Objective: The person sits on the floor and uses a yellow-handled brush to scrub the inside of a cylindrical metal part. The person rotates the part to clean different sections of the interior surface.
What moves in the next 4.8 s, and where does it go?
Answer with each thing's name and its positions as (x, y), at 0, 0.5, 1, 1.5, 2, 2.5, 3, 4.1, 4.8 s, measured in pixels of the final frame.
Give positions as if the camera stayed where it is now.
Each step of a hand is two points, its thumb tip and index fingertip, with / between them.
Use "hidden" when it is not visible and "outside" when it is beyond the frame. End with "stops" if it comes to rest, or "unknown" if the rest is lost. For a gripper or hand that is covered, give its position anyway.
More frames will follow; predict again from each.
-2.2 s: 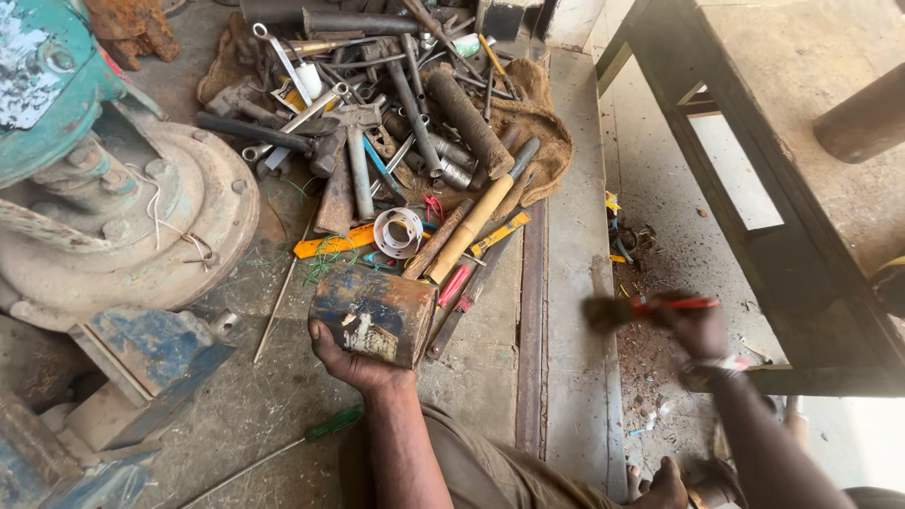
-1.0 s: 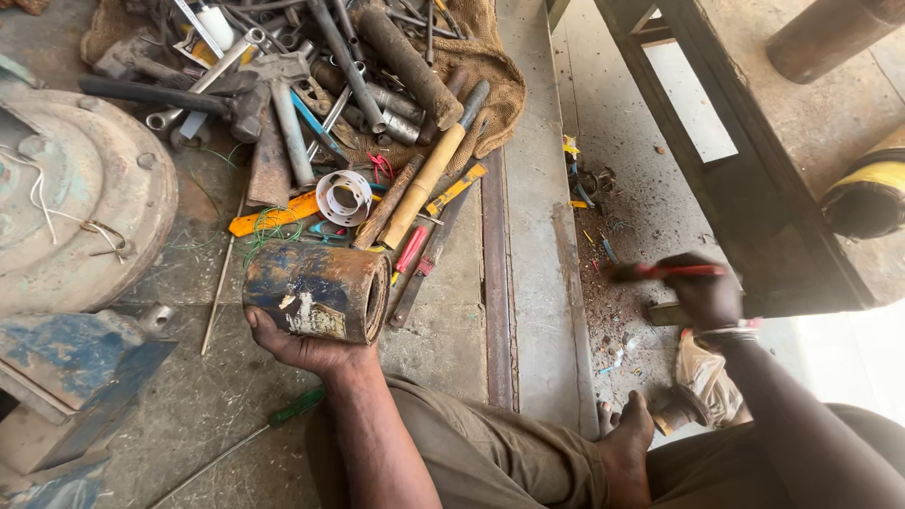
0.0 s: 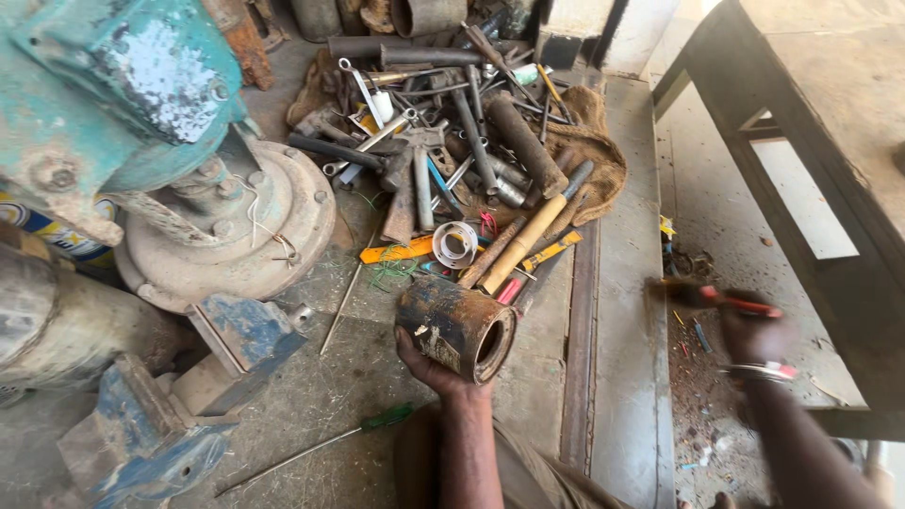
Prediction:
rusty cylindrical metal part: (455, 328) (416, 344) (404, 335) (518, 311) (589, 342) (609, 356) (723, 407) (665, 387) (685, 381)
red-handled paintbrush: (710, 297) (491, 366) (503, 393) stops
yellow chisel-like scraping tool: (552, 252) (552, 252) (552, 252) (621, 295) (698, 343) (692, 367) (862, 429) outside (893, 321)
left hand: (401, 331)/(426, 291) (385, 339)/(435, 291) (373, 340)/(416, 290) (472, 303)/(507, 288) (546, 312)/(591, 311) (567, 350)/(619, 353) (702, 410)/(676, 359) (662, 425)/(652, 349) (673, 407)/(638, 304)
right hand: (711, 299)/(716, 290) (501, 355)/(499, 358) (531, 300)/(531, 300) (544, 257)/(528, 248) (663, 347)/(651, 337) (651, 356)/(649, 356) (721, 385)/(711, 372) (787, 374)/(762, 370) (785, 354)/(758, 346)

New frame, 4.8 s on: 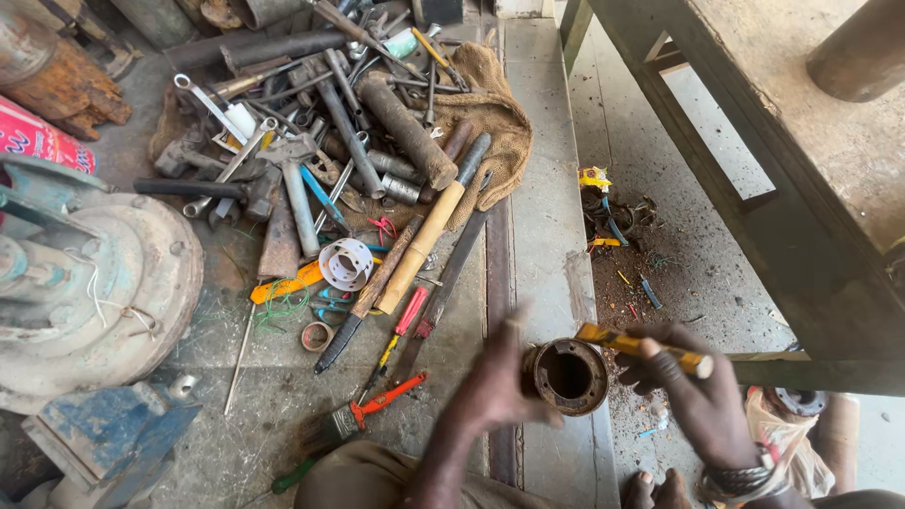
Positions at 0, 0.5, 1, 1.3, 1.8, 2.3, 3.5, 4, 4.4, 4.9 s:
yellow chisel-like scraping tool: (643, 348) (612, 381) (648, 383) (615, 409) (614, 423) (613, 429) (615, 429) stops
left hand: (559, 403)/(515, 301) (574, 424)/(544, 330) (590, 436)/(548, 325) (587, 425)/(541, 331) (580, 438)/(541, 344) (582, 432)/(554, 347) (580, 436)/(558, 345) (577, 432)/(555, 341) (575, 431)/(548, 333) (576, 430)/(542, 332)
right hand: (647, 344)/(630, 334) (607, 388)/(609, 373) (649, 377)/(645, 365) (608, 406)/(606, 389) (606, 419)/(604, 401) (601, 427)/(596, 408) (606, 425)/(603, 409) (611, 431)/(610, 408) stops

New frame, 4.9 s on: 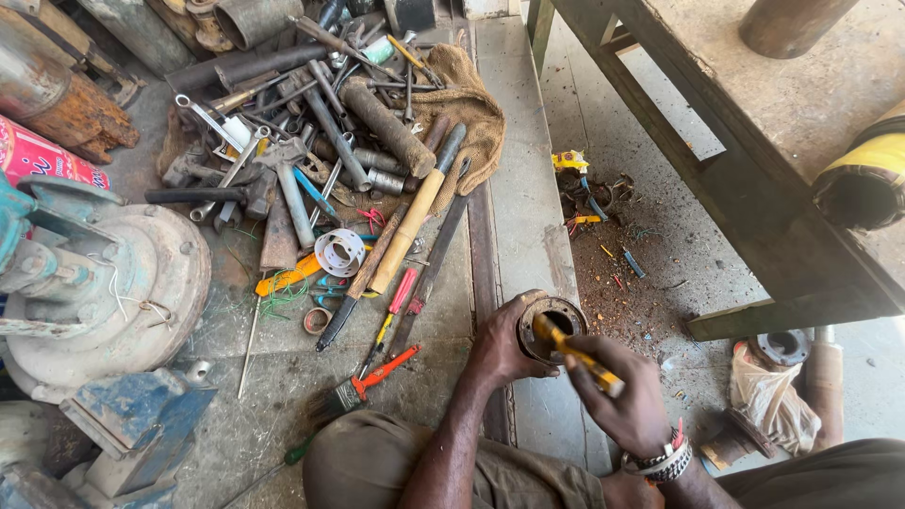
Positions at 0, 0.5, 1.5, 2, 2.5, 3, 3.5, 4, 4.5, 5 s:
yellow chisel-like scraping tool: (578, 355) (573, 357) (581, 355) (578, 356) (575, 354) (587, 346) (584, 334) (580, 338) stops
left hand: (559, 378)/(521, 295) (563, 378)/(525, 293) (565, 383)/(518, 277) (570, 383)/(519, 273) (565, 382)/(524, 299) (575, 361)/(524, 309) (573, 364)/(526, 307) (579, 357)/(530, 308) (580, 362)/(525, 298) (575, 365)/(526, 291)
right hand: (570, 363)/(570, 343) (567, 365)/(567, 347) (575, 364)/(577, 347) (574, 364)/(574, 353) (569, 359)/(569, 343) (581, 349)/(581, 333) (580, 340)/(581, 325) (574, 345)/(575, 327) (568, 347)/(569, 332) (574, 348)/(573, 334)

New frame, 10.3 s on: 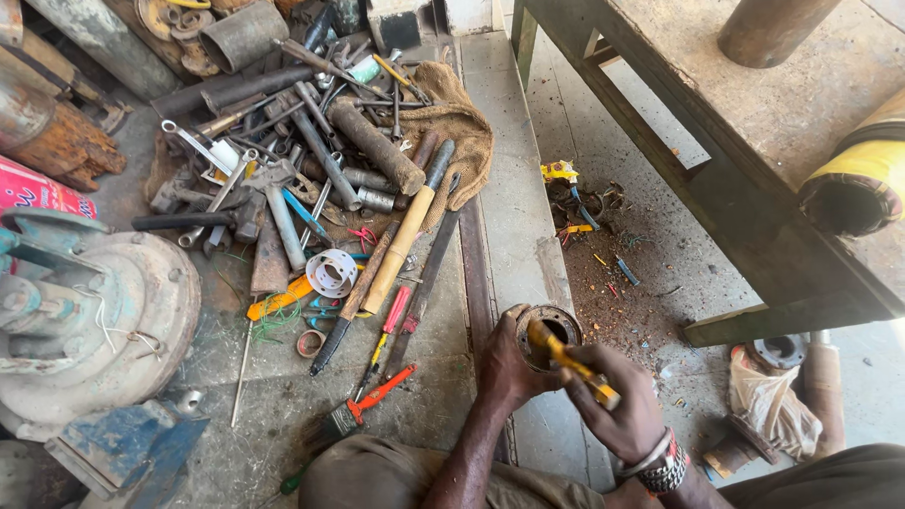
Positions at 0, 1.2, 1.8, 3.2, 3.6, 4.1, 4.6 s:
right hand: (566, 376)/(569, 357) (563, 382)/(569, 368) (565, 377)/(568, 365) (567, 365)/(572, 345) (576, 355)/(580, 341) (570, 358)/(575, 343) (561, 369)/(563, 355)

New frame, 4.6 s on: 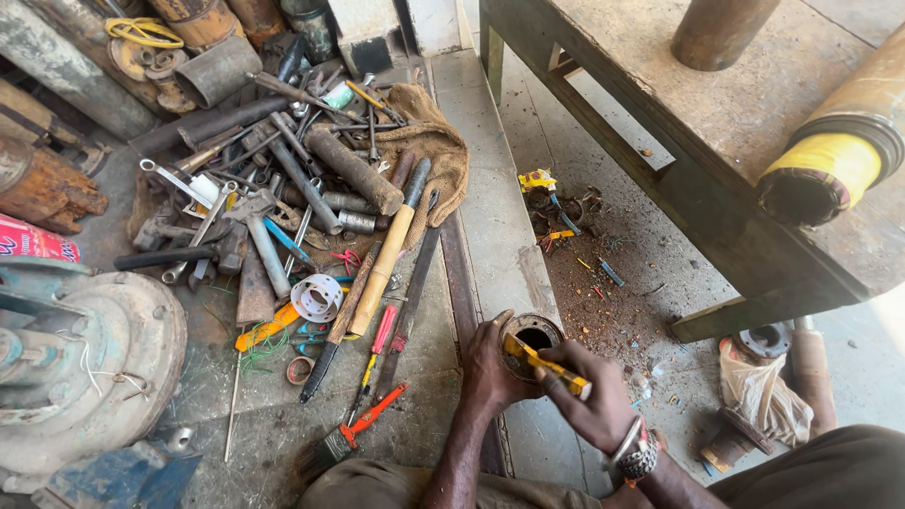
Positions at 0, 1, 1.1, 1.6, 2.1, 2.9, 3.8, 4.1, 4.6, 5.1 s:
yellow chisel-like scraping tool: (547, 366) (561, 359) (550, 367) (559, 369) (565, 365) (550, 369) (555, 376) (566, 369) (560, 357) (561, 351)
right hand: (541, 374)/(544, 360) (554, 363)/(558, 350) (545, 375)/(547, 366) (552, 374)/(549, 363) (555, 367)/(555, 360) (545, 379)/(547, 366) (548, 387)/(552, 375) (556, 372)/(558, 362) (552, 358)/(557, 350) (554, 357)/(558, 348)

